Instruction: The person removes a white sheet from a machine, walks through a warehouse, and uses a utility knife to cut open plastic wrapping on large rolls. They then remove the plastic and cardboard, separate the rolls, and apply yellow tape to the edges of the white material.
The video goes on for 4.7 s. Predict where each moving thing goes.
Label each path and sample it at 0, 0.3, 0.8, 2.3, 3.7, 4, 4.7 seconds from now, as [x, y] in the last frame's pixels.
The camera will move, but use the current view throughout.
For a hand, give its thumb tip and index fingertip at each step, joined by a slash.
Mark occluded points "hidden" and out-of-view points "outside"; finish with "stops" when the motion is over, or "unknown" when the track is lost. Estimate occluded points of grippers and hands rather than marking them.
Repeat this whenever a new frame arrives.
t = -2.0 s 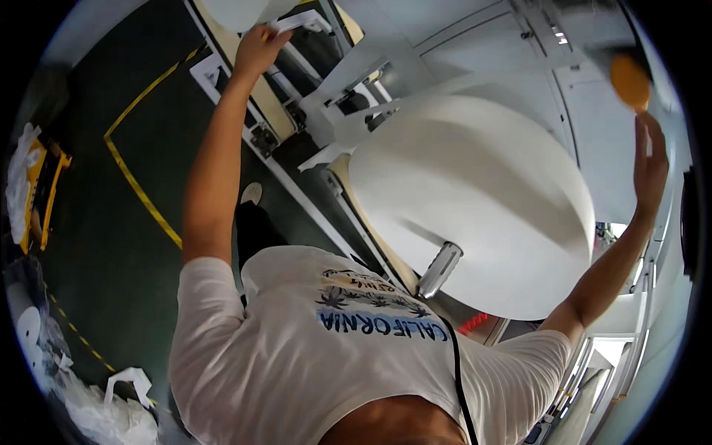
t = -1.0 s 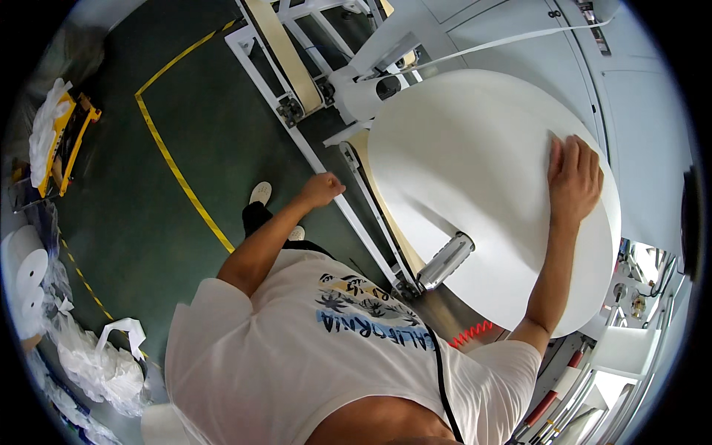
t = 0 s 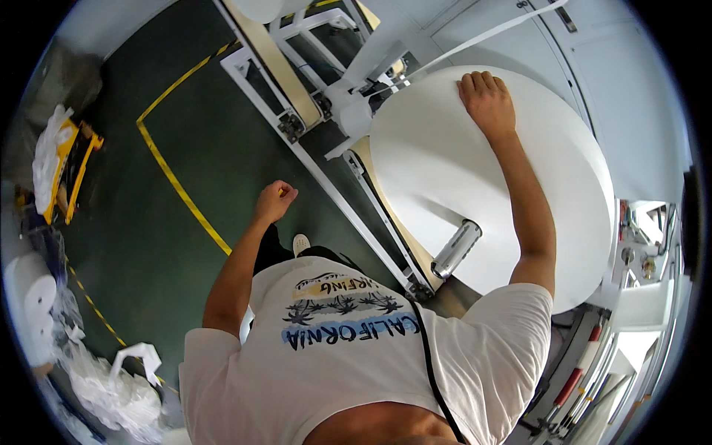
narrow white material roll: [492, 191] [491, 196] [489, 199] hidden [485, 205] stops
left hand: [296, 190]/[289, 191] [284, 219]/[278, 219] [234, 253]/[231, 253] [45, 269]/[47, 261] [67, 246]/[69, 244] [68, 208]/[71, 206] [88, 233]/[87, 229]
right hand: [463, 84]/[473, 88] [459, 79]/[470, 84] [455, 84]/[460, 82] [67, 279]/[71, 276] unknown

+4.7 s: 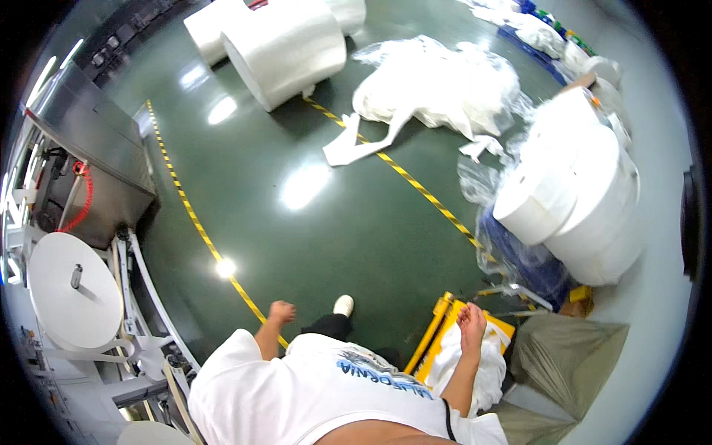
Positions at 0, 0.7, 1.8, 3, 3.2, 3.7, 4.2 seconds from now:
left hand: [298, 302]/[299, 307] [332, 170]/[327, 171] [359, 92]/[359, 92] [432, 82]/[430, 82] [454, 115]/[453, 114] [460, 276]/[471, 281] [472, 351]/[489, 330]
right hand: [476, 306]/[471, 304] [479, 116]/[475, 120] [510, 54]/[509, 57] [412, 142]/[409, 145] [410, 164]/[410, 169] [394, 318]/[397, 330] [438, 406]/[427, 417]

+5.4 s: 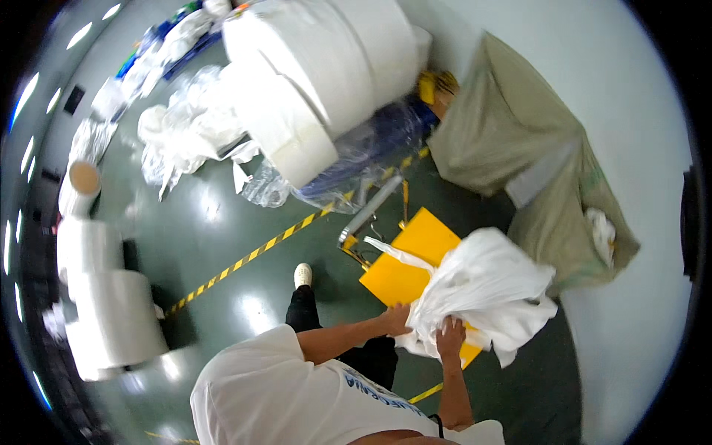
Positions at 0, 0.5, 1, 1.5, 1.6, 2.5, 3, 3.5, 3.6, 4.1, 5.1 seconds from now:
bundle of white fabric strips: [484, 295] [463, 297] stops
orange and green utility knife: hidden hidden outside outside outside [140, 177] [96, 251] [90, 289] [89, 293] [88, 291] [93, 357]
large white roll with yellow label: [117, 319] [117, 319] [117, 319] [117, 319] [117, 319] [117, 319] [117, 319] [116, 341] [120, 341] stops
left hand: [409, 329]/[407, 312] [143, 159]/[141, 146] [97, 87]/[86, 76] [111, 79]/[101, 69] [106, 84]/[95, 75] [111, 287]/[112, 290] [110, 355]/[113, 358] [116, 388]/[124, 392] [119, 388]/[126, 392] [123, 386]/[128, 392] [113, 387]/[116, 390]
right hand: [435, 333]/[449, 318] [331, 144]/[338, 139] outside outside/[309, 3] outside [138, 175]/[140, 175] [93, 258]/[97, 257] [85, 296]/[90, 288] [88, 297]/[91, 289] [90, 293]/[92, 287] [95, 351]/[97, 350]

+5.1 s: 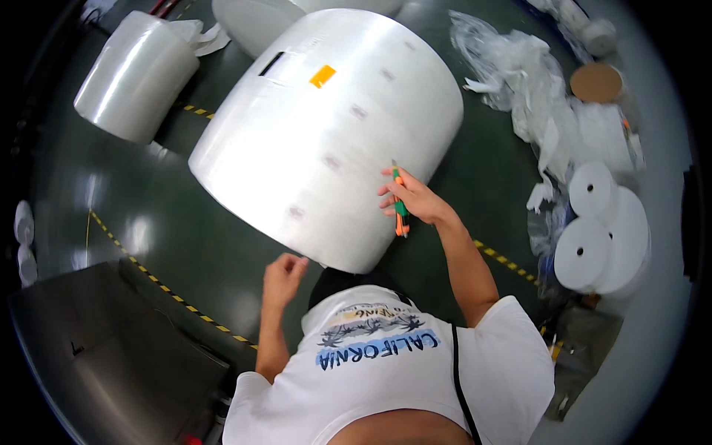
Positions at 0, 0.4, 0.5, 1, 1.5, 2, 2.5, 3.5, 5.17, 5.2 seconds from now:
orange and green utility knife: [398, 202] [384, 192] [388, 177] [338, 242] [324, 257] [271, 300] [277, 293] [292, 276] [464, 288] [469, 283]
clear plastic wrapping: [328, 139] [328, 139] [328, 139] [328, 139] [328, 139] [328, 139] [328, 139] [302, 130] [284, 144] [285, 145]
left hand: [303, 258]/[298, 262] [270, 215]/[266, 212] [269, 195]/[266, 188] [249, 198]/[250, 191] [265, 224]/[272, 215] [242, 243]/[251, 239] [256, 227]/[267, 224] [256, 172]/[258, 180] [368, 199]/[351, 174] [370, 198]/[352, 174]
right hand: [392, 181]/[385, 177] [381, 179]/[382, 166] [382, 164]/[381, 154] [337, 225]/[335, 215] [327, 243]/[329, 233] [276, 299]/[276, 290] [278, 245]/[289, 244] [290, 274]/[305, 273] [460, 293]/[464, 273] [464, 288]/[468, 268]

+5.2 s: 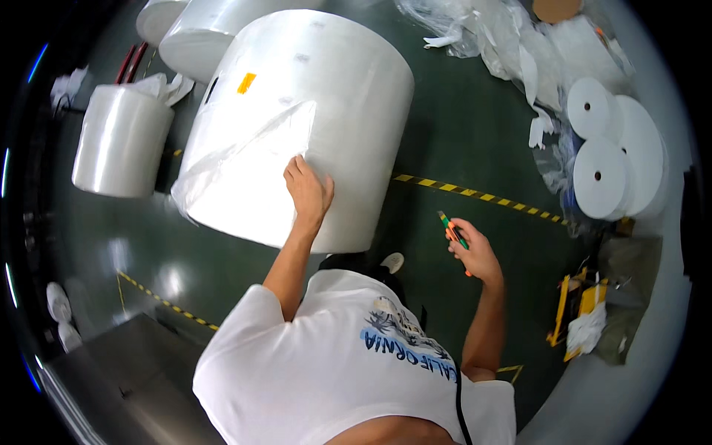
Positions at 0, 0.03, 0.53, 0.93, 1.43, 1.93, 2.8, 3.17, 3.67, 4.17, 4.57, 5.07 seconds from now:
orange and green utility knife: [455, 236] [459, 229] [379, 89] [329, 86] [358, 8] [318, 84] hidden hidden hidden hidden [368, 21] [368, 22]
clear plastic wrapping: [261, 156] [263, 157] [308, 178] [308, 178] [319, 180] [323, 174] [347, 156] [375, 125] [383, 117] [387, 112] [398, 95] [448, 168]
left hand: [326, 175]/[300, 157] [328, 173]/[301, 157] [369, 153]/[361, 152] [346, 135]/[338, 134] [349, 125]/[346, 127] [336, 119]/[335, 121] [368, 106]/[375, 116] [396, 105]/[391, 113] [388, 67]/[384, 67] [388, 62]/[385, 62] [392, 46]/[382, 45] [502, 136]/[502, 138]
right hand: [451, 243]/[450, 220] [454, 236]/[453, 213] [397, 92]/[368, 92] [342, 81]/[328, 88] [369, 5]/[357, 13] [325, 76]/[321, 81] [337, 57]/[329, 71] [358, 17]/[348, 32] outside [370, 8]/[368, 11] [374, 15]/[367, 16] [372, 24]/[360, 22]

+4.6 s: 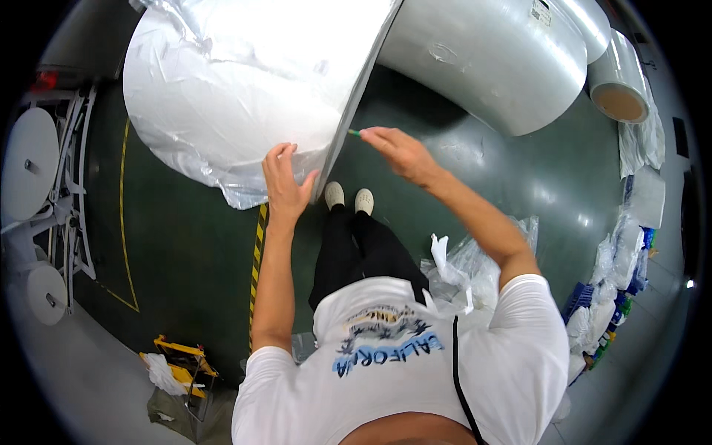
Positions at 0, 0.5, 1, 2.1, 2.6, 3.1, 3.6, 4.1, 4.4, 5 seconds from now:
orange and green utility knife: [363, 135] [406, 147] [332, 66] [436, 43] [420, 88] [406, 123] [394, 196] [407, 240] [415, 216] [477, 213]
large white roll with yellow label: [256, 83] [256, 83] [256, 83] [256, 83] [256, 83] [256, 83] [256, 83] [256, 83] [256, 83] [247, 136]
clear plastic wrapping: [239, 167] [236, 226] [253, 197] stops
round brown cardboard disc: hidden hidden hidden [402, 109] [390, 120] [392, 98] [380, 146] [390, 209] [372, 258] [377, 249]
left hand: [312, 166]/[299, 149] [266, 293]/[266, 293] [333, 197]/[317, 181] [399, 183]/[396, 180] [372, 209]/[370, 210] [385, 190]/[378, 184] [369, 227]/[367, 220] [363, 285]/[364, 276] [319, 253]/[259, 236] [313, 206]/[278, 183]
right hand: [386, 148]/[365, 133] [405, 153]/[404, 134] [345, 68]/[342, 59] [439, 35]/[425, 33] [413, 97]/[411, 94] [407, 136]/[404, 131] [396, 197]/[395, 191] [411, 247]/[409, 243] [421, 217]/[417, 213] [473, 214]/[479, 208]

